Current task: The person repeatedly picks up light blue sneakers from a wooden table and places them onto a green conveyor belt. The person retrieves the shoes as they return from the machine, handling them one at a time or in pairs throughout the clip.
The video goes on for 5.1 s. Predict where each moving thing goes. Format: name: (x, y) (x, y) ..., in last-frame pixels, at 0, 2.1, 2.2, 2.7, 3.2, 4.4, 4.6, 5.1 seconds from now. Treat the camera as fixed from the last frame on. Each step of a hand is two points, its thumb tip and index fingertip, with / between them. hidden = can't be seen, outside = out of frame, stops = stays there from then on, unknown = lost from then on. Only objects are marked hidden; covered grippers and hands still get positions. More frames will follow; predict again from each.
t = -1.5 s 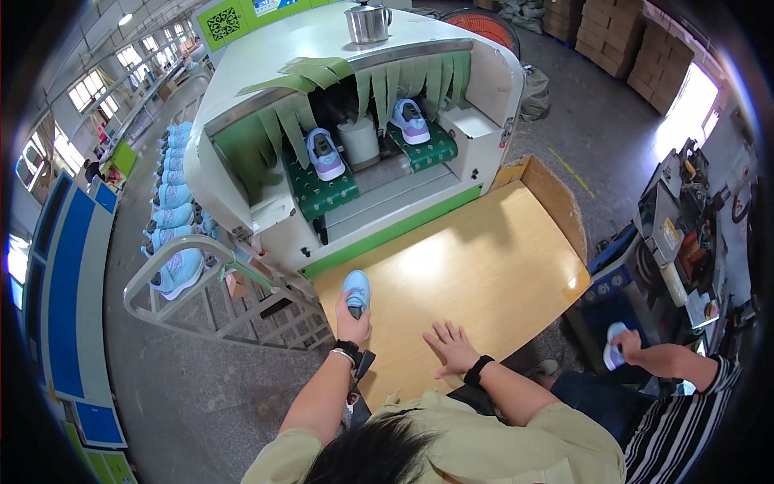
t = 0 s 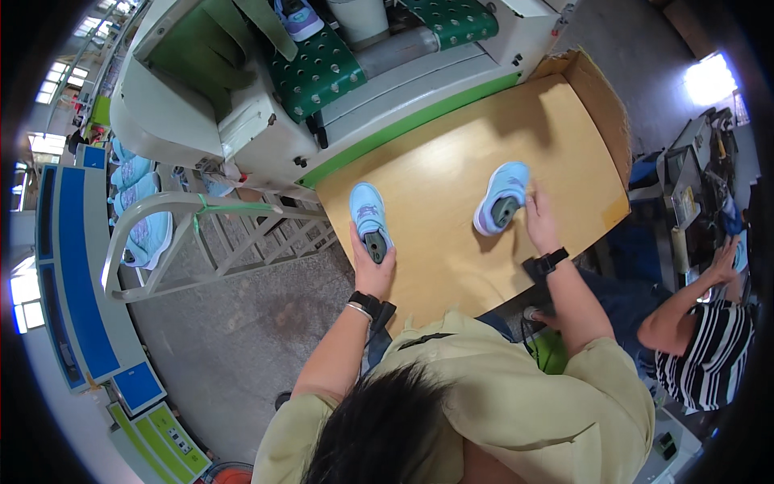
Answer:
light blue sneaker: (502, 198) (403, 201) (404, 201) (399, 192) (383, 192) (387, 204) stops
light blue sneaker: hidden (487, 154) (454, 175) (438, 189) (438, 189) (438, 189) (438, 190) (426, 184)
left hand: (392, 250)/(352, 225) (424, 229)/(392, 200) (424, 227)/(391, 200) (434, 227)/(411, 185) (408, 218)/(387, 180) (405, 221)/(385, 190) (450, 215)/(421, 179) (437, 205)/(415, 176)
right hand: (517, 204)/(533, 178) (463, 166)/(466, 162) (456, 179)/(454, 167) (466, 271)/(465, 235) unknown

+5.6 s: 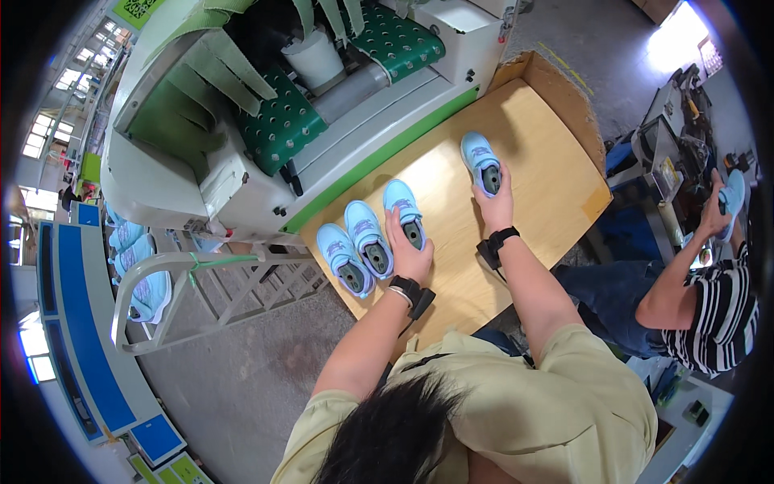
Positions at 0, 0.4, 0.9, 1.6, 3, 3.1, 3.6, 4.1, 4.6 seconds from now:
light blue sneaker: (369, 238) (369, 238) (369, 238) (363, 230) (342, 202) (292, 156) (243, 120) stops
light blue sneaker: (405, 215) (314, 143) (248, 101) (248, 101) (248, 101) (248, 101) hidden hidden hidden
light blue sneaker: (483, 165) (422, 85) (350, 19) (350, 19) (350, 19) (350, 19) hidden hidden hidden
light blue sneaker: hidden hidden hidden (505, 117) (483, 117) (452, 63) (363, 34) stops
left hand: (425, 240)/(395, 207) (354, 177)/(291, 151) (363, 197)/(305, 173) (394, 254)/(368, 222) (348, 224)/(313, 204) (320, 193)/(261, 173) (344, 212)/(296, 189) (366, 267)/(330, 248) (365, 270)/(327, 253)
right hand: (475, 185)/(501, 162) (446, 125)/(469, 92) (435, 178)/(436, 139) (461, 304)/(446, 261) (486, 136)/(515, 111) (463, 102)/(498, 63) (427, 158)/(425, 121) (459, 310)/(441, 265) (462, 313)/(444, 265)

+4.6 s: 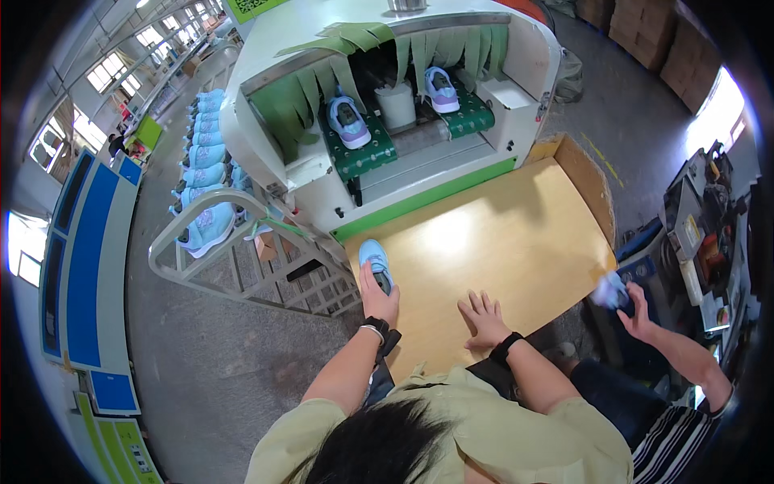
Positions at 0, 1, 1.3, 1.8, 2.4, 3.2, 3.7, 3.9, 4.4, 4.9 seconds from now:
light blue sneaker: (376, 265) (378, 269) (378, 270) (365, 130) (350, 114) stops
light blue sneaker: hidden (499, 218) (484, 266) (477, 249) (460, 102) (437, 86) stops
light blue sneaker: hidden hidden hidden hidden hidden (496, 202) (492, 208) (468, 229) (434, 236) (433, 238)
left hand: (394, 287)/(366, 262) (397, 296)/(364, 267) (391, 289)/(367, 270) (381, 150)/(350, 124) (414, 268)/(389, 234) (414, 327)/(397, 295) (418, 325)/(401, 294) unknown
right hand: (468, 350)/(461, 303) (511, 236)/(509, 209) (511, 267)/(501, 245) (456, 259)/(490, 237) (459, 113)/(475, 82) (476, 282)/(480, 265) (502, 219)/(520, 217) (472, 255)/(492, 232) (436, 267)/(456, 242) (427, 365)/(467, 340)

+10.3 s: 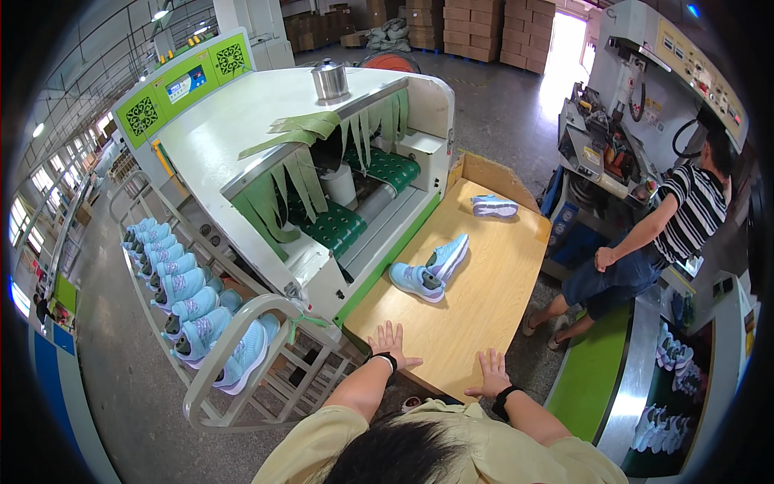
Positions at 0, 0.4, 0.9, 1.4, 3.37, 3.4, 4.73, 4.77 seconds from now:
light blue sneaker: (417, 282) (417, 282) (417, 282) (417, 282) (381, 314) (380, 315) (406, 265) (406, 265)
light blue sneaker: (495, 207) (495, 207) (495, 207) (495, 207) (496, 267) (496, 267) (389, 158) (389, 158)
light blue sneaker: (449, 258) (449, 258) (449, 258) (449, 257) (396, 310) (395, 310) (343, 235) (332, 230)
right hand: (465, 396)/(483, 354) (465, 396)/(482, 354) (477, 358)/(479, 336) (451, 291)/(446, 271) (513, 272)/(512, 252) (510, 273)/(512, 254) (413, 208)/(424, 178) (419, 223)/(431, 190)

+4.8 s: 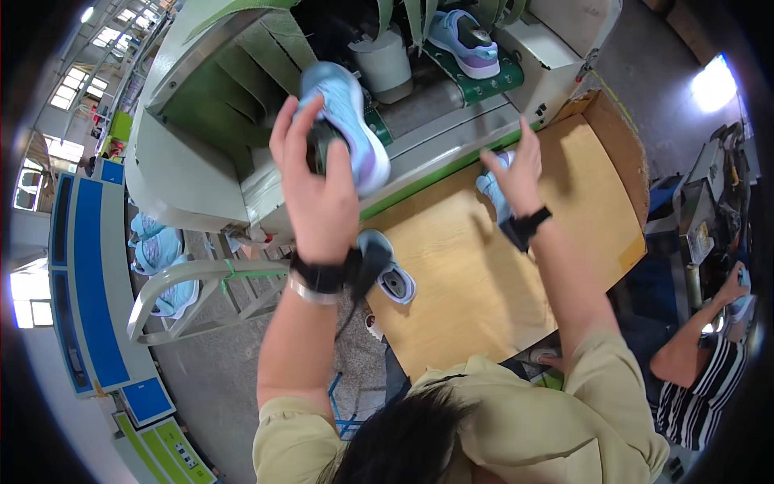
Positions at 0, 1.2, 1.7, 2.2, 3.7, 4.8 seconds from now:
light blue sneaker: (387, 266) (416, 279) (351, 158) (331, 127) (310, 93) (310, 93)
light blue sneaker: (342, 127) (306, 88) (306, 88) hidden hidden hidden
light blue sneaker: (497, 189) (471, 262) (502, 144) (463, 57) (441, 27) (441, 27)
light blue sneaker: hidden hidden hidden (463, 207) (392, 256) (395, 259)
left hand: (335, 144)/(316, 99) (431, 290)/(399, 258) (382, 184)/(321, 148) (361, 141)/(294, 122) (417, 281)/(376, 258) (418, 287)/(380, 258)
right hand: (486, 153)/(524, 117) (471, 289)/(492, 253) (510, 168)/(536, 130) (473, 75)/(501, 44) (473, 349)/(467, 298) (476, 349)/(470, 298)

